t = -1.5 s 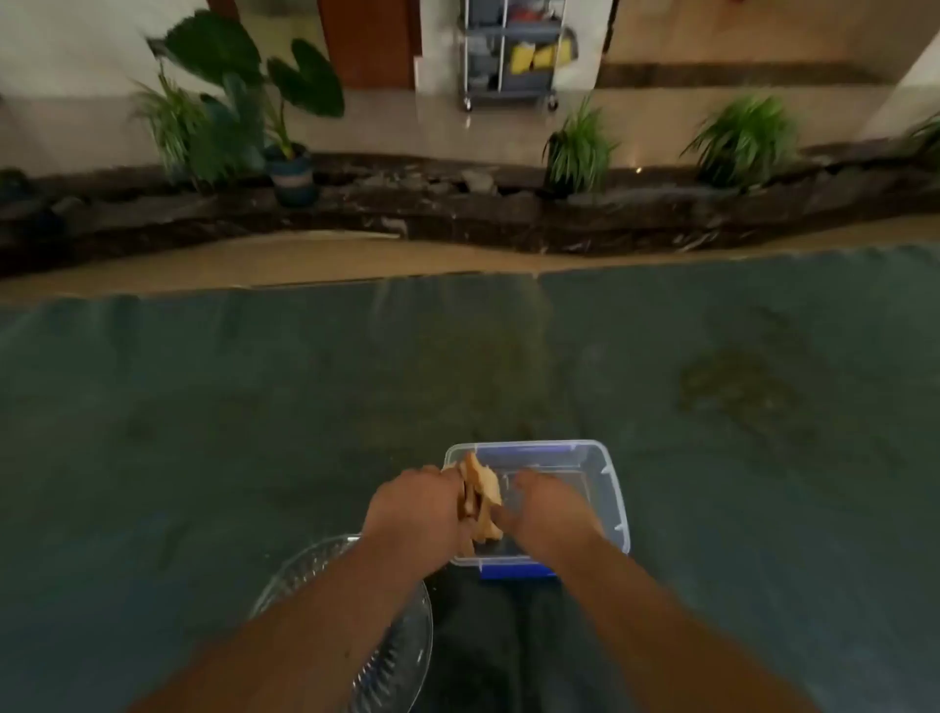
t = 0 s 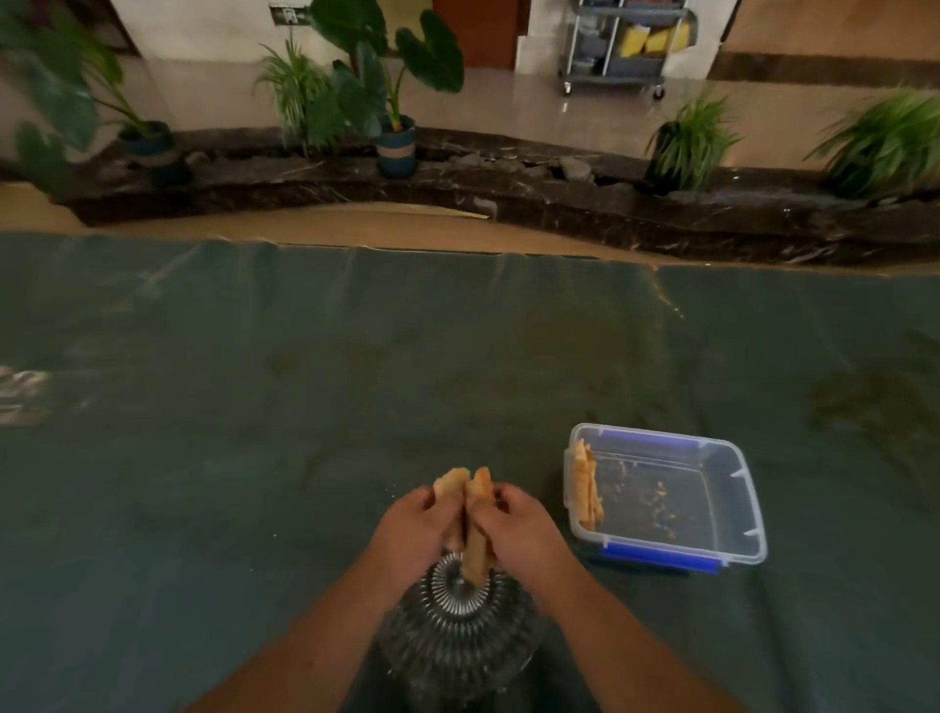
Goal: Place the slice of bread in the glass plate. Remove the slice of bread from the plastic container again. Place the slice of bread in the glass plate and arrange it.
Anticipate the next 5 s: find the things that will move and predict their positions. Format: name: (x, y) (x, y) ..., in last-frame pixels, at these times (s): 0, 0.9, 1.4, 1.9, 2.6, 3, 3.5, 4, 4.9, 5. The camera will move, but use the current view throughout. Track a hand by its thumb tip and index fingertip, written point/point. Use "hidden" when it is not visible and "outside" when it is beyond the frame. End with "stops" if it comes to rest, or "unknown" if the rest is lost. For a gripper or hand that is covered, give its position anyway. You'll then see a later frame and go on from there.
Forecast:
slice of bread: (452, 497) (429, 546) (439, 542) (439, 542) (439, 542) (439, 542) (439, 542) (438, 525) (423, 542) (425, 539)
slice of bread: (477, 529) (507, 540) (508, 544) (508, 544) (508, 544) (508, 544) (508, 544) (486, 523) (496, 535) (496, 533)
slice of bread: (580, 482) (580, 482) (580, 482) (580, 475) (549, 464) (447, 561) (436, 586) (434, 599) (426, 642) (427, 642)
slice of bread: (592, 490) (592, 490) (588, 460) (586, 484) (606, 462) (516, 553) (484, 583) (492, 592) (484, 641) (484, 642)
left hand: (463, 492)/(457, 517) (416, 580)/(439, 553) (538, 481)/(521, 487) (595, 470)/(575, 472) (542, 459)/(535, 452) (434, 549)/(437, 536) (430, 595)/(431, 538) (442, 572)/(441, 545) (440, 597)/(436, 571) (441, 598)/(440, 562)
right hand: (471, 503)/(470, 504) (500, 573)/(485, 542) (585, 459)/(592, 461) (584, 484)/(589, 477) (619, 448)/(609, 466) (531, 525)/(519, 531) (488, 566)/(495, 529) (495, 555)/(497, 531) (488, 600)/(476, 563) (488, 598)/(474, 558)

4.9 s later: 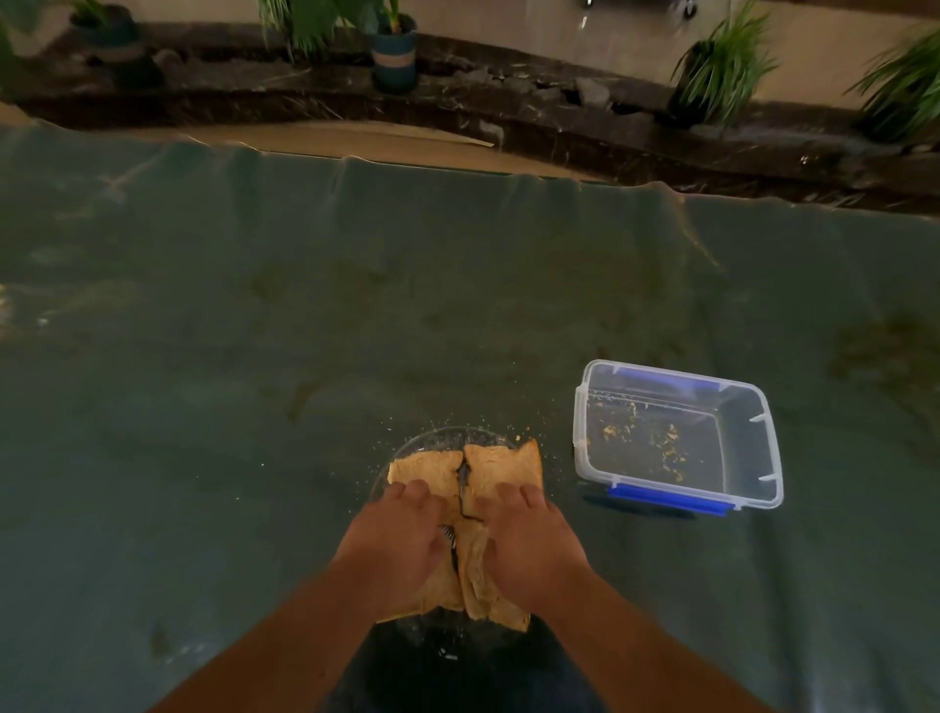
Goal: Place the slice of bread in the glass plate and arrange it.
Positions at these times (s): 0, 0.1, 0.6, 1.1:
slice of bread: (426, 576) (426, 577) (423, 574) (427, 552)
slice of bread: (486, 578) (486, 578) (485, 572) (485, 550)
left hand: (442, 534)/(437, 507) (442, 534)/(441, 498) (460, 590)/(436, 525) (447, 584)/(435, 508)
right hand: (492, 538)/(480, 500) (492, 535)/(477, 496) (467, 569)/(483, 530) (473, 575)/(485, 526)

